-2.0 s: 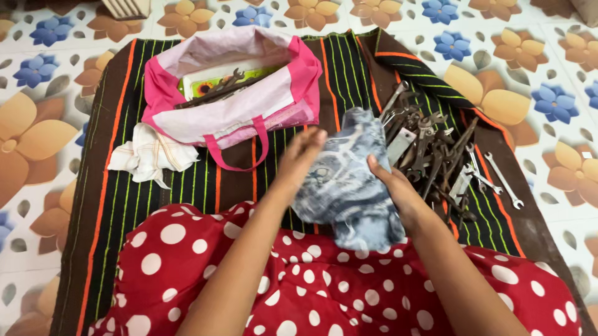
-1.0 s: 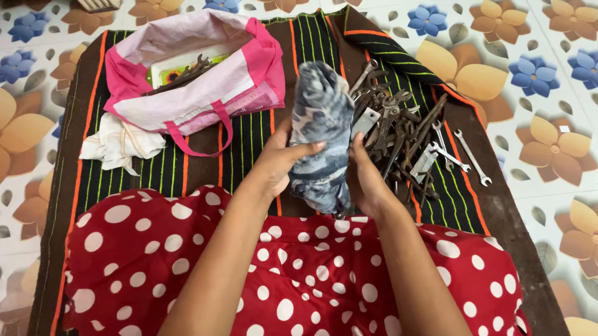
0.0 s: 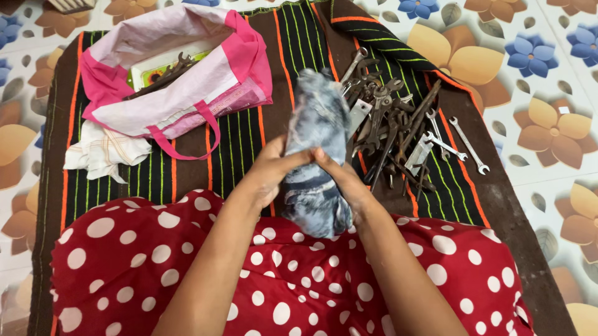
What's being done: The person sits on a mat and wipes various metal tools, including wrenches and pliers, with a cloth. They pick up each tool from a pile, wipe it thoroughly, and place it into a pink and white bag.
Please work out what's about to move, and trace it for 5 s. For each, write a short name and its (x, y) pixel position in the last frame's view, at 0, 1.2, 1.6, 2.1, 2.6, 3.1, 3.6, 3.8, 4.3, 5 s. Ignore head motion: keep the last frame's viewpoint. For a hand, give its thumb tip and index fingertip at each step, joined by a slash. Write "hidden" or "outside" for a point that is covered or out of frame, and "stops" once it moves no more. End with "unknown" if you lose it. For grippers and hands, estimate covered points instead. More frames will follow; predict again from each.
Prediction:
blue-grey patterned cloth: (318, 154) (407, 112) (405, 121) (319, 167) (323, 189) (317, 165) (335, 147) (317, 146) (278, 168) (335, 169)
small rusty metal hinge plate: hidden (318, 106) (309, 120) (257, 133) (276, 162) (293, 181) (261, 139) (276, 144) (262, 143) (237, 123)
left hand: (313, 151)/(311, 138) (328, 115)/(303, 108) (309, 118)/(306, 119) (261, 144)/(267, 127) (282, 172)/(274, 152) (293, 181)/(296, 173) (260, 137)/(267, 131) (267, 139)/(281, 138) (259, 139)/(261, 138) (216, 117)/(238, 113)
right hand: (319, 151)/(311, 151) (402, 116)/(404, 105) (406, 111)/(397, 107) (322, 164)/(317, 148) (308, 171)/(304, 161) (358, 150)/(321, 152) (330, 151)/(337, 131) (300, 159)/(321, 120) (278, 183)/(271, 148) (336, 151)/(329, 139)

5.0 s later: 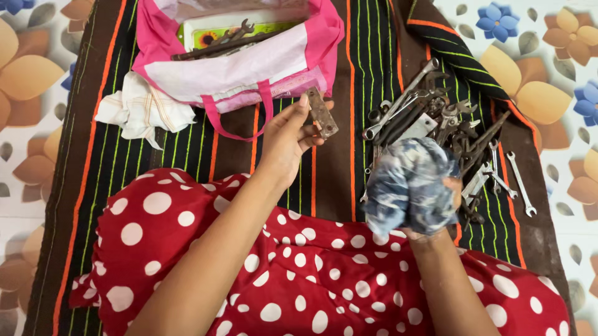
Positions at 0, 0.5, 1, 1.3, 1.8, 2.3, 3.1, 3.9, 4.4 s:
blue-grey patterned cloth: (411, 187) (422, 198) (407, 167) (395, 159) (397, 157) (390, 163) (410, 156) (389, 161) (373, 166)
small rusty metal hinge plate: (320, 112) (348, 129) (355, 143) (347, 137) (354, 152) (341, 154) (332, 170) (338, 170) (353, 138)
left hand: (303, 100)/(322, 100) (337, 118)/(354, 97) (359, 142)/(346, 146) (348, 132)/(336, 136) (363, 146)/(343, 152) (350, 141)/(343, 136) (334, 162)/(326, 159) (334, 180)/(332, 172) (347, 152)/(346, 146)
right hand: (423, 170)/(407, 151) (430, 170)/(406, 147) (403, 174)/(413, 141) (372, 169)/(418, 141) (381, 175)/(402, 137) (382, 182)/(397, 143) (392, 177)/(430, 140) (379, 179)/(407, 144) (365, 185)/(389, 148)

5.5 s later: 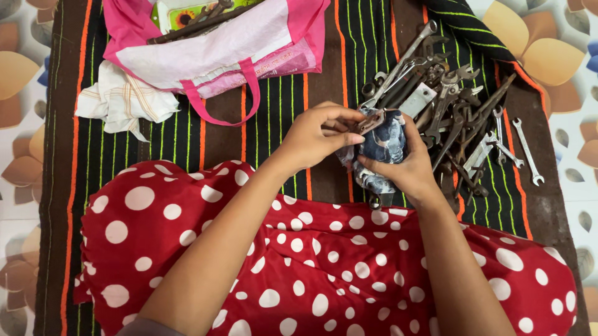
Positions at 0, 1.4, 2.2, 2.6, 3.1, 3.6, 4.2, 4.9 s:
blue-grey patterned cloth: (381, 147) (414, 121) (386, 120) (410, 122) (383, 131) (380, 137) (362, 147) (357, 141)
small rusty metal hinge plate: (370, 122) (359, 113) (343, 128) (360, 118) (350, 125) (339, 121) (229, 10) (213, 5)
left hand: (360, 141)/(364, 119) (350, 116)/(356, 113) (339, 123)/(342, 118) (343, 115)/(353, 116) (341, 127)/(349, 129) (330, 120)/(338, 120) (224, 15)/(226, 10) outside
right hand: (362, 162)/(383, 116) (390, 139)/(436, 106) (374, 145)/(370, 117) (390, 143)/(423, 99) (369, 156)/(390, 110) (369, 161)/(392, 119) (353, 172)/(366, 125) (355, 165)/(362, 120)

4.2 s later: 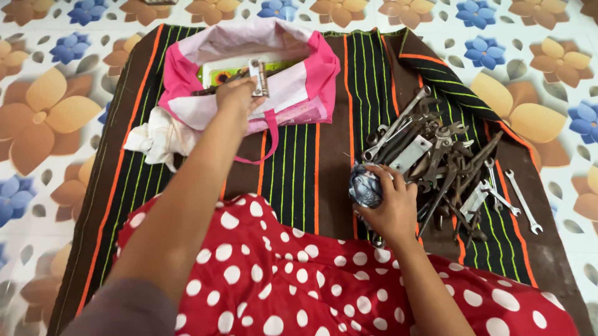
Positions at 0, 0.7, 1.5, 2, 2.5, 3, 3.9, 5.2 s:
blue-grey patterned cloth: (365, 187) (361, 181) (480, 184) (482, 172) (458, 178) (383, 183) (376, 177) (362, 183)
small rusty metal hinge plate: (258, 78) (247, 76) (233, 73) stops
dark-handled wrench: hidden hidden hidden (400, 179) (359, 162) (350, 183) (347, 168) (346, 166)
left hand: (254, 82)/(256, 79) (222, 66)/(225, 58) (419, 168)/(405, 166) (425, 169)/(413, 161) (349, 167)/(347, 172) (341, 190)/(330, 191) (347, 178)/(344, 158) (342, 175)/(347, 155)
right hand: (358, 209)/(369, 168) (360, 203)/(364, 163) (466, 201)/(505, 169) (470, 187)/(508, 155) (448, 195)/(478, 163) (372, 201)/(400, 164) (365, 190)/(398, 164) (358, 204)/(364, 173)

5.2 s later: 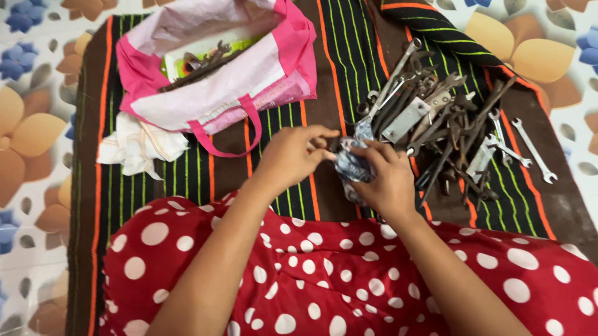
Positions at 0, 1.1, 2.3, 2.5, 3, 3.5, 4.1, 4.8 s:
left hand: (331, 156)/(334, 134) (315, 148)/(322, 135) (341, 157)/(340, 138) (343, 156)/(342, 138) (329, 150)/(337, 136) stops
right hand: (355, 183)/(355, 150) (356, 178)/(367, 138) (363, 177)/(372, 140) (365, 184)/(364, 148) (363, 179)/(369, 136) (362, 171)/(371, 131) (356, 175)/(367, 136) (357, 184)/(361, 141)

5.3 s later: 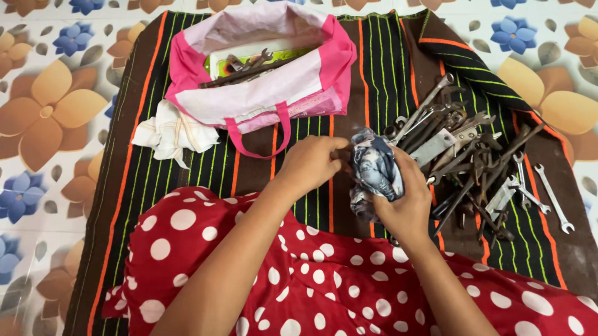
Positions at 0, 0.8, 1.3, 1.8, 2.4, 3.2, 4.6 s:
dark-handled wrench: (345, 156) (345, 151) (349, 149) (354, 147) (357, 147) (353, 157) hidden
left hand: (341, 163)/(349, 148) (353, 162)/(349, 144) (358, 171)/(365, 155) (360, 154)/(352, 151) (367, 155)/(352, 154) (358, 145)/(359, 140) (349, 141)/(346, 140)
right hand: (376, 190)/(392, 151) (370, 195)/(384, 154) (372, 195)/(383, 158) (381, 190)/(395, 149) (377, 187)/(393, 152) (368, 198)/(383, 159) (378, 206)/(370, 168)

